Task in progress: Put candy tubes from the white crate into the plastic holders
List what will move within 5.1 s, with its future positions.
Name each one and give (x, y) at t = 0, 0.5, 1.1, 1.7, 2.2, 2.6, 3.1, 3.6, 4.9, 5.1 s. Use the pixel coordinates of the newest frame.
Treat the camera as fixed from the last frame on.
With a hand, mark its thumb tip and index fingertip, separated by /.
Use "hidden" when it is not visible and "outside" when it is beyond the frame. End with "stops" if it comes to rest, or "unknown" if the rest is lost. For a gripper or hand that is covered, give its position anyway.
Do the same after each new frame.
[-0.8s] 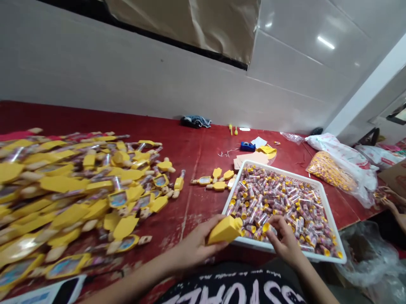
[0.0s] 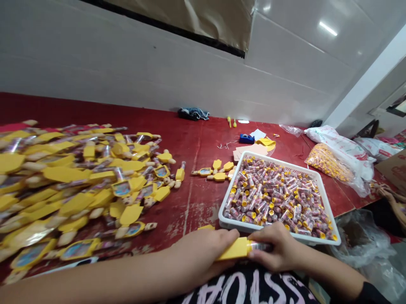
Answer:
yellow plastic holder: (234, 248) (223, 224) (123, 175) hidden hidden hidden hidden hidden hidden hidden
yellow plastic holder: (205, 172) (205, 172) (205, 172) (205, 176) (221, 197) (223, 225) (226, 245) (223, 251) (220, 232) (221, 219)
clear candy tube with yellow cap: (258, 247) (241, 218) hidden hidden hidden hidden hidden hidden hidden hidden
clear candy tube with yellow cap: hidden hidden hidden (255, 175) (255, 177) (241, 211) (246, 233) (241, 236) (242, 222) (239, 214)
clear candy tube with yellow cap: hidden hidden hidden (260, 179) (259, 182) (247, 222) (250, 246) (245, 249) (247, 233) (246, 213)
left hand: (227, 260)/(233, 248) (225, 223)/(228, 231) (129, 178)/(112, 177) (209, 174)/(205, 169) (220, 190)/(221, 183) (218, 234)/(226, 208) (219, 260)/(227, 228) (218, 266)/(221, 236) (208, 234)/(227, 214) (212, 220)/(228, 213)
right hand: (247, 254)/(247, 249) (240, 214)/(245, 216) (247, 191)/(257, 179) (256, 176)/(254, 173) (252, 188)/(250, 182) (244, 216)/(242, 209) (249, 235)/(245, 230) (244, 241)/(245, 236) (245, 237)/(242, 226) (243, 228)/(243, 229)

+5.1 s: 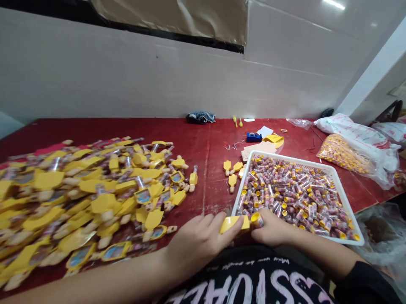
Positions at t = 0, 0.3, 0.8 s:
yellow plastic holder: (233, 224) (232, 241) (235, 243)
clear candy tube with yellow cap: (249, 222) (252, 231) hidden
clear candy tube with yellow cap: (257, 220) (258, 248) (256, 241)
left hand: (222, 231)/(239, 220) (235, 246)/(238, 230) (229, 251)/(234, 230)
right hand: (254, 237)/(255, 238) (255, 232)/(254, 225) (253, 254)/(252, 247)

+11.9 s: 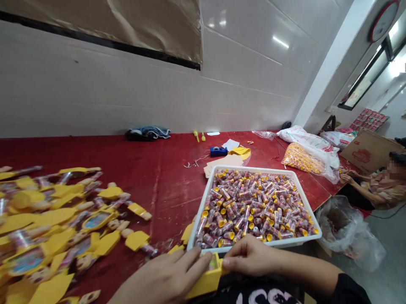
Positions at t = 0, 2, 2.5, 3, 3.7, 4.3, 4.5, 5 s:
yellow plastic holder: (205, 276) (182, 275) (48, 276) (42, 269) stops
yellow plastic holder: hidden (165, 255) (165, 255) (168, 253) (154, 272) outside outside (169, 294)
clear candy tube with yellow cap: (224, 264) (202, 258) hidden hidden hidden hidden hidden hidden
clear candy tube with yellow cap: hidden hidden hidden hidden (203, 247) (208, 281) (208, 281) (210, 270)
clear candy tube with yellow cap: hidden hidden hidden hidden (207, 263) (211, 300) (211, 298) (213, 288)
left hand: (181, 277)/(209, 262) (189, 272)/(187, 272) (60, 270)/(35, 281) (176, 257)/(173, 249) (173, 288)/(179, 261) outside/(176, 296) outside/(177, 296) outside/(176, 287)
right hand: (218, 275)/(226, 274) (202, 250)/(209, 250) (225, 208)/(230, 206) (225, 213)/(226, 207) (206, 259)/(206, 247) (210, 297)/(212, 277) (214, 303)/(212, 277) (210, 297)/(203, 270)

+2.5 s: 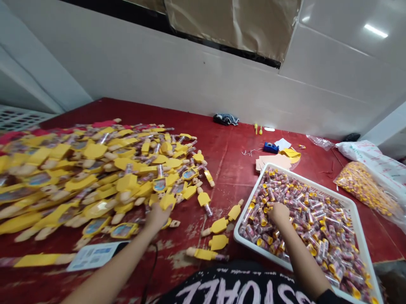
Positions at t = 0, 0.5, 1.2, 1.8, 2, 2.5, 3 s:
yellow plastic holder: (219, 225) (221, 224) (238, 272) outside outside (244, 303) outside
clear candy tube with yellow cap: hidden hidden (261, 254) (258, 292) (258, 291) (262, 283) (261, 279)
clear candy tube with yellow cap: hidden hidden (263, 274) outside outside outside (261, 301)
left hand: (172, 202)/(162, 201) (223, 230)/(222, 221) (242, 291)/(243, 258) outside/(238, 294) outside/(238, 294) outside/(237, 281) (231, 299)/(236, 277)
right hand: (271, 211)/(275, 211) (270, 217)/(271, 210) (262, 268)/(264, 256) outside/(262, 290) outside/(260, 288) outside/(256, 277) outside/(261, 282)

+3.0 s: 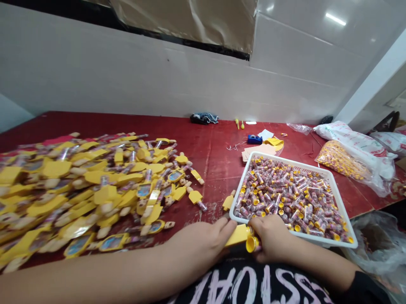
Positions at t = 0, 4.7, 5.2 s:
yellow plastic holder: (237, 236) hidden (211, 233)
clear candy tube with yellow cap: (251, 231) hidden (221, 233)
clear candy tube with yellow cap: (252, 244) (278, 238) (273, 253)
right hand: (254, 251)/(251, 233) (270, 249)/(269, 236) (269, 251)/(267, 256)

